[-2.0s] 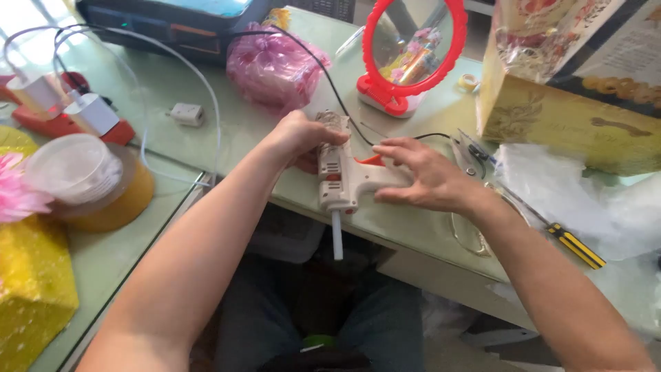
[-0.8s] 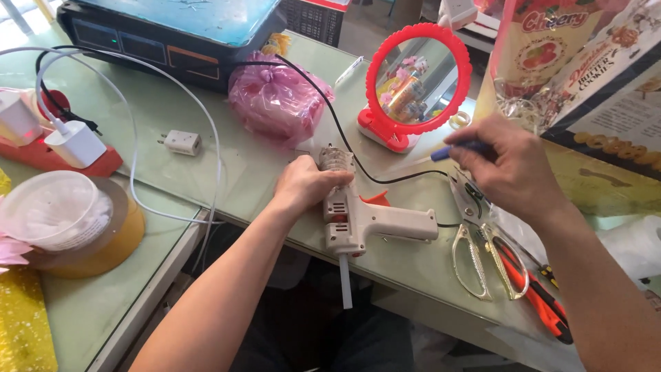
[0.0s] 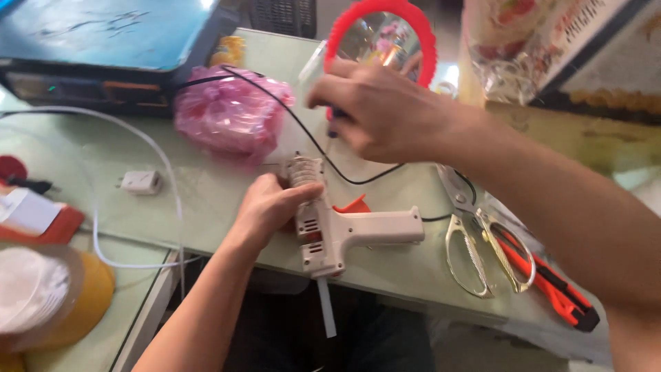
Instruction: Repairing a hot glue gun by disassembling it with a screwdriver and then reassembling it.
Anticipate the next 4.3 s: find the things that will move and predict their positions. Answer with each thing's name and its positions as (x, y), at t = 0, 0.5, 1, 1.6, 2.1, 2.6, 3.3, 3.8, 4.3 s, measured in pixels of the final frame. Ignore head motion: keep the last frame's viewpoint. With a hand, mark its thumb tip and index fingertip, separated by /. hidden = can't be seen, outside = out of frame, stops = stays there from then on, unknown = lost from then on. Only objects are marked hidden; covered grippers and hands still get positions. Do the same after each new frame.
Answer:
white hot glue gun: (333, 225) (343, 223) (344, 222) (343, 223) (332, 226) (319, 230) stops
blue-handled screwdriver: (334, 129) hidden hidden hidden (354, 80) (359, 207) (315, 238) (330, 227) hidden
left hand: (322, 188)/(307, 200) (334, 183)/(313, 192) (335, 186)/(321, 193) (335, 184)/(313, 191) (324, 189)/(313, 197) (300, 194)/(285, 187) (300, 196)/(292, 192) stops
right hand: (336, 119)/(317, 110) (315, 117)/(311, 105) (336, 111)/(318, 104) (292, 86)/(302, 92) (339, 74)/(331, 80) (379, 210)/(354, 198) (330, 232)/(306, 232) (344, 225)/(332, 186) unknown

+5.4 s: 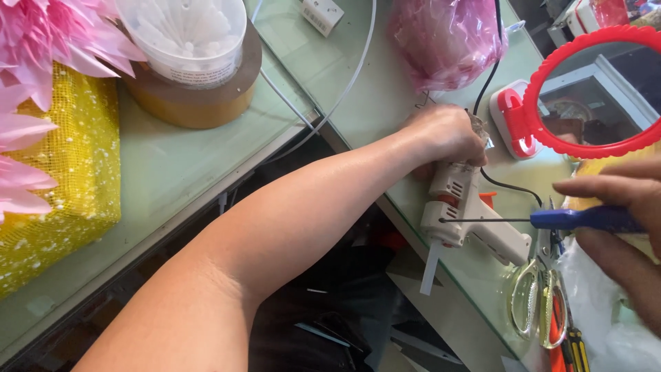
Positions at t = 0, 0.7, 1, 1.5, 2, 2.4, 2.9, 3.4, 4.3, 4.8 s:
white hot glue gun: (465, 202) (466, 202) (465, 204) (465, 201) (469, 202) (470, 203) (475, 209) (482, 210) (490, 188) (519, 200)
blue-handled screwdriver: (542, 219) (543, 214) (538, 219) (540, 216) (540, 221) (555, 223) (560, 223) outside (562, 279) (572, 288)
left hand: (486, 162)/(466, 148) (485, 163)/(464, 148) (486, 163)/(464, 147) (487, 163)/(463, 145) (491, 165)/(465, 150) (492, 163)/(460, 142) (501, 165)/(466, 150) (507, 173)/(481, 163) (495, 266)/(522, 231) (490, 265)/(523, 244)
right hand: (579, 235)/(572, 179) (573, 237)/(574, 188) (568, 231)/(585, 191) (570, 235)/(566, 186) (567, 230)/(556, 186) (582, 238)/(572, 190) (575, 236)/(568, 192) outside (548, 287)/(538, 271) (563, 294)/(548, 271)

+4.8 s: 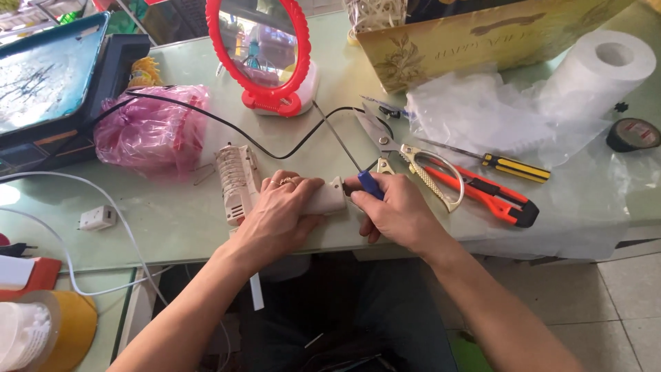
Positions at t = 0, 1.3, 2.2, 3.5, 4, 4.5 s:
white hot glue gun: (246, 191) (248, 195) (240, 211) (220, 227) stops
blue-handled screwdriver: (366, 179) (354, 203) (364, 174) (257, 179) (256, 186) (303, 148)
left hand: (320, 222)/(323, 184) (312, 243)/(310, 201) (329, 253)/(306, 195) (304, 235)/(287, 214) (288, 244)/(287, 213) (294, 245)/(286, 214)
right hand: (354, 196)/(342, 187) (346, 213)/(344, 218) (364, 190)/(354, 169) (259, 183)/(262, 173) (257, 190)/(262, 183) (304, 153)/(305, 142)

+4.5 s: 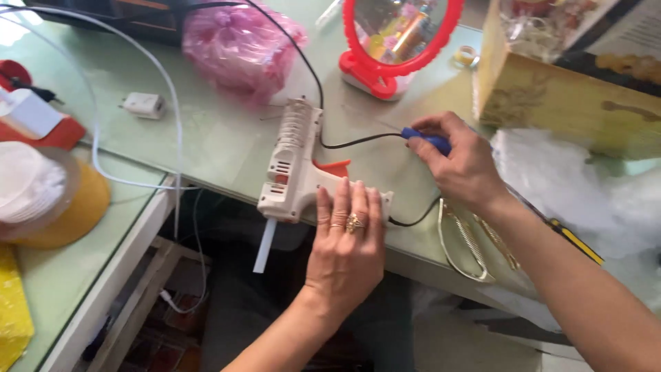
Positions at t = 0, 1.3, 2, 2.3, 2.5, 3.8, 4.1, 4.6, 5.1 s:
white hot glue gun: (302, 176) (311, 172) (314, 173) (316, 171) (316, 174) (320, 169) stops
blue-handled screwdriver: (411, 134) (452, 161) (447, 166) (422, 165) (417, 163) (432, 168) (446, 164) (430, 154) (436, 164)
left hand: (372, 225)/(375, 192) (362, 227)/(369, 190) (357, 224)/(363, 190) stops
right hand: (412, 140)/(415, 129) (452, 161)/(451, 152) (462, 173)/(448, 150) (429, 165)/(434, 122) (439, 139)/(415, 103) (448, 152)/(419, 106) (446, 155)/(447, 110) (435, 142)/(426, 105) (454, 167)/(440, 144)

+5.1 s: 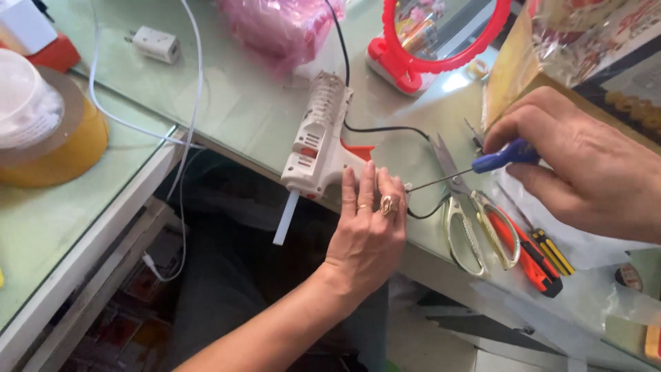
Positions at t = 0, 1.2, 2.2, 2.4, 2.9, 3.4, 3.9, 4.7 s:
white hot glue gun: (329, 151) (328, 152) (325, 152) (321, 147) (341, 143) stops
blue-handled screwdriver: (483, 163) (477, 167) (587, 162) (558, 201) hidden hidden hidden hidden
left hand: (390, 208)/(399, 177) (392, 217)/(402, 183) (398, 235)/(401, 191) (396, 244)/(400, 198) unknown
right hand: (502, 168)/(492, 145) (490, 166)/(501, 130) (609, 183)/(620, 178) (564, 216)/(578, 213) (383, 107)/(387, 103) outside outside outside

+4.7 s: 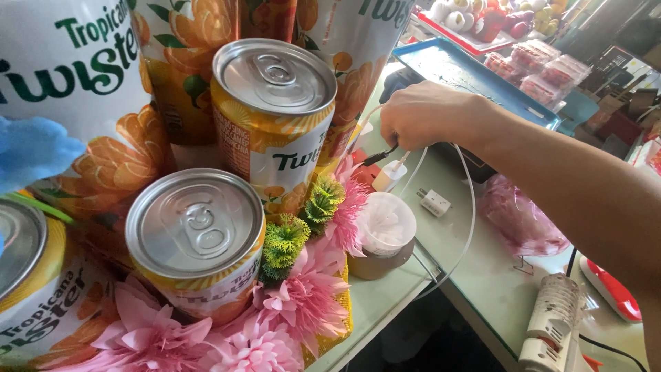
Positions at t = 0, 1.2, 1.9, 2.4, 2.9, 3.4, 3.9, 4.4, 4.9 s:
white hot glue gun: (556, 331) (556, 331) (559, 358) (573, 364) (583, 371) outside outside outside outside
left hand: (69, 168)/(71, 162) outside outside outside outside outside outside outside outside
right hand: (413, 132)/(402, 148) (443, 136)/(451, 137) outside outside outside outside outside outside outside

